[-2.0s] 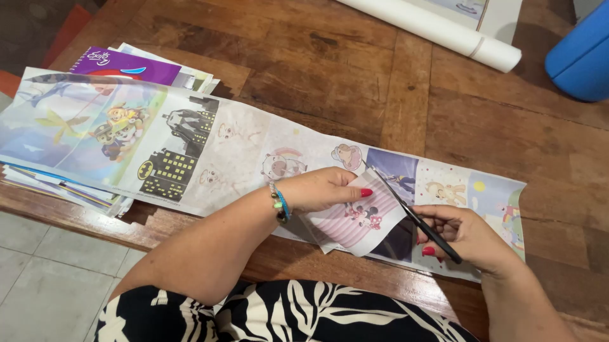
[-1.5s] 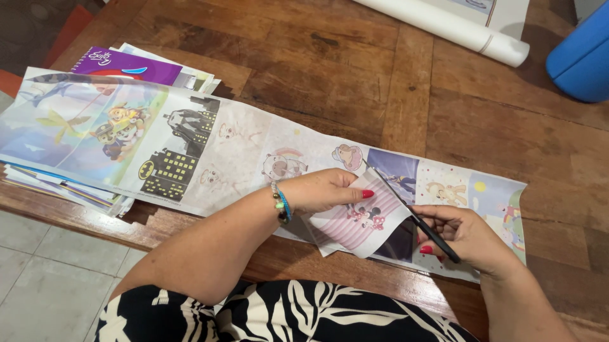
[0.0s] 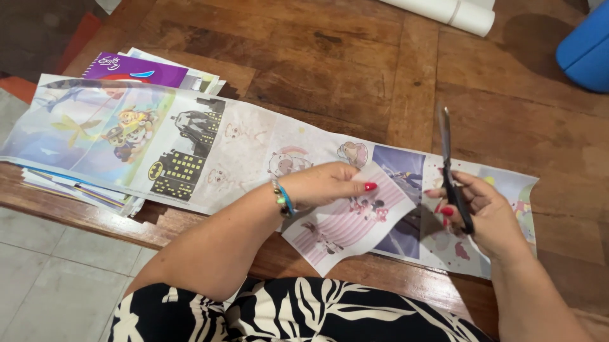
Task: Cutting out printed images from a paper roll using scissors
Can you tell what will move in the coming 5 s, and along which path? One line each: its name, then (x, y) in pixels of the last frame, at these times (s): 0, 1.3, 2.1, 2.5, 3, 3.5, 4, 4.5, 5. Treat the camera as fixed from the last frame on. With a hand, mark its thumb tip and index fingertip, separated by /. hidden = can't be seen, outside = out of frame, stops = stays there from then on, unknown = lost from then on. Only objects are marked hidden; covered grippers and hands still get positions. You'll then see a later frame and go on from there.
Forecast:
black-handled scissors: (449, 182) (452, 128) (459, 127) stops
pink striped Minnie Mouse cutout: (350, 220) (327, 213) (337, 207) (343, 204) (344, 203) (373, 195) (387, 177) (397, 200) (406, 203)
left hand: (374, 190)/(369, 205) (337, 169)/(327, 185) (340, 171)/(335, 188) (352, 170)/(348, 187) (345, 169)/(350, 179) (371, 162)/(362, 178) (369, 156)/(382, 167) (370, 158)/(374, 157) (368, 162)/(374, 149)
right hand: (445, 210)/(450, 174) (469, 157)/(473, 129) (391, 229)/(375, 174) (384, 224)/(372, 178) (421, 191)/(417, 184) (508, 187)/(518, 155) (412, 224)/(416, 188) (418, 208)/(416, 196) (429, 207)/(423, 190)

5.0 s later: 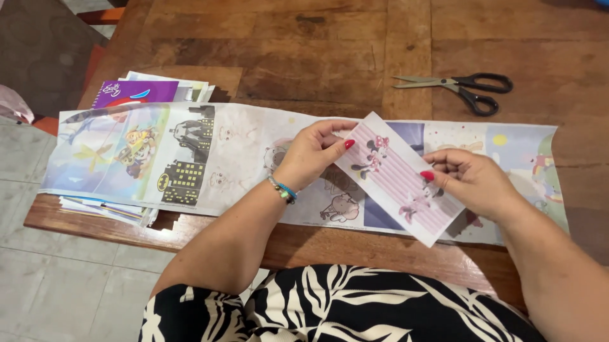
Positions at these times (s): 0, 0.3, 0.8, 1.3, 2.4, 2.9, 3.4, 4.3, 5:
black-handled scissors: (457, 86) (457, 86) (457, 86) (457, 86) (457, 86) (457, 86) (454, 85) outside outside
pink striped Minnie Mouse cutout: (400, 179) (400, 150) (400, 136) (401, 135) outside outside outside stops
left hand: (353, 142)/(359, 128) (341, 128)/(334, 100) (341, 133)/(333, 100) (343, 134)/(333, 102) (368, 193)/(381, 176) (371, 202)/(384, 182) (369, 201)/(384, 182) (378, 235)/(396, 220) (379, 226)/(389, 219)
right hand: (429, 179)/(421, 161) (436, 170)/(441, 146) (459, 142)/(474, 117) (466, 134)/(479, 112) outside outside (480, 95)/(469, 81) outside outside

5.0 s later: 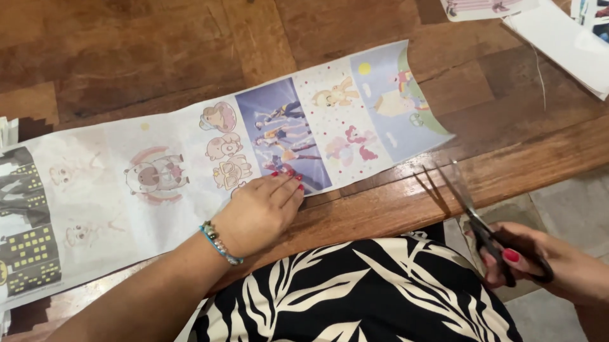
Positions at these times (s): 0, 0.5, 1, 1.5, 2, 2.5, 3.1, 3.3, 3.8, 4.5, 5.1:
black-handled scissors: (479, 226) (426, 212) (415, 204) (410, 204) (408, 207) (408, 208) (406, 207) (407, 207) (407, 206) (411, 209) (412, 209)
left hand: (294, 202)/(302, 191) (299, 210)/(304, 198) (306, 222)/(309, 195) (310, 231)/(310, 198) stops
right hand: (502, 256)/(479, 251) (445, 233)/(447, 246) (435, 226)/(440, 229) (430, 229)/(432, 222) (429, 227)/(436, 225) (432, 228)/(438, 229) stops

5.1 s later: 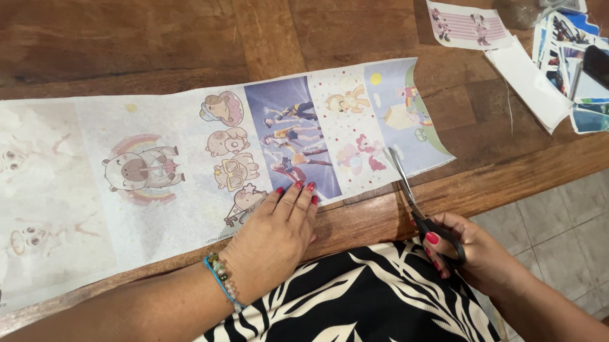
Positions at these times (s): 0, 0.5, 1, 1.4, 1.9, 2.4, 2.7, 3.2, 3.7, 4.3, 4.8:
black-handled scissors: (419, 218) (417, 217) (413, 198) (411, 189) (411, 190) (410, 190) (411, 190) (409, 188) (410, 172) stops
right hand: (426, 239)/(427, 238) (424, 239)/(426, 238) (427, 215)/(422, 217) (423, 206)/(419, 206) (420, 206)/(420, 207) (418, 206)/(417, 206) (417, 207)/(418, 206) (416, 205)/(416, 205) (415, 185)/(411, 188) (411, 183)/(413, 186) (411, 183)/(413, 182)

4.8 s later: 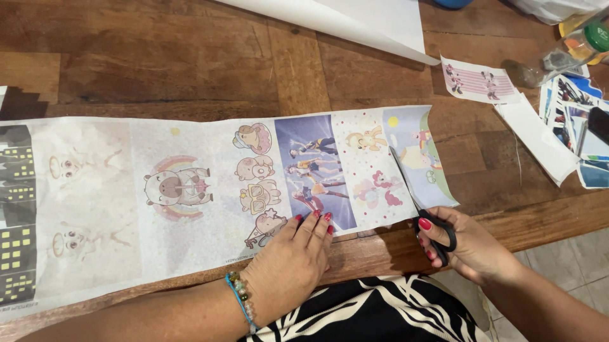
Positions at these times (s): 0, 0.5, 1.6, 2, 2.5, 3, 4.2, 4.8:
black-handled scissors: (420, 209) (418, 194) (414, 189) (410, 179) (408, 172) (406, 172) (403, 165) (401, 160)
right hand: (421, 222)/(423, 222) (421, 207)/(422, 208) (418, 205)/(418, 201) (415, 189)/(419, 193) (412, 183)/(410, 183) (410, 183)/(413, 185) (408, 174)/(408, 179) (403, 169)/(405, 173)

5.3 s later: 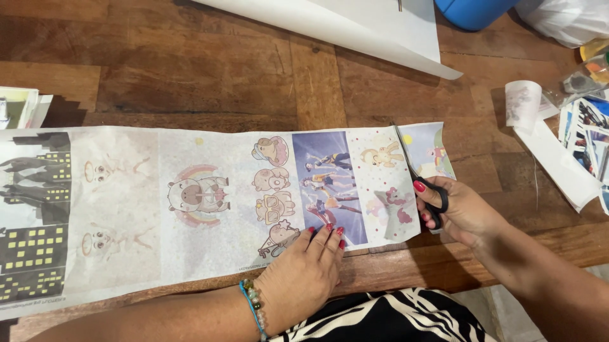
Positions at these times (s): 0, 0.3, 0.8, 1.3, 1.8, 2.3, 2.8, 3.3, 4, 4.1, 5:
black-handled scissors: (416, 179) (465, 161) (503, 184) (553, 193) (547, 191) (539, 190) (539, 150) (470, 151) (392, 156) (391, 156) (381, 168)
light blue cartoon cutout with sun: (427, 160) (427, 160) (427, 160) (428, 172) (437, 179) (455, 182) (450, 158) (384, 220) (325, 195) (313, 191) (292, 192)
left hand: (341, 280)/(344, 246) (342, 284)/(344, 249) (387, 227)/(391, 203) (422, 220)/(463, 194) (440, 217)/(464, 223) (484, 195)/(495, 179) (490, 164)/(519, 137) (435, 206)/(483, 129) (347, 164)/(340, 167) (339, 154)/(334, 159) (324, 146)/(326, 152)
right hand: (418, 187)/(422, 192) (474, 178)/(469, 168) (507, 206)/(515, 183) (535, 204)/(552, 192) (533, 203)/(540, 189) (527, 203)/(536, 190) (531, 207)/(523, 133) (435, 215)/(462, 141) (389, 195)/(382, 154) (406, 196)/(381, 158) (396, 205)/(378, 165)

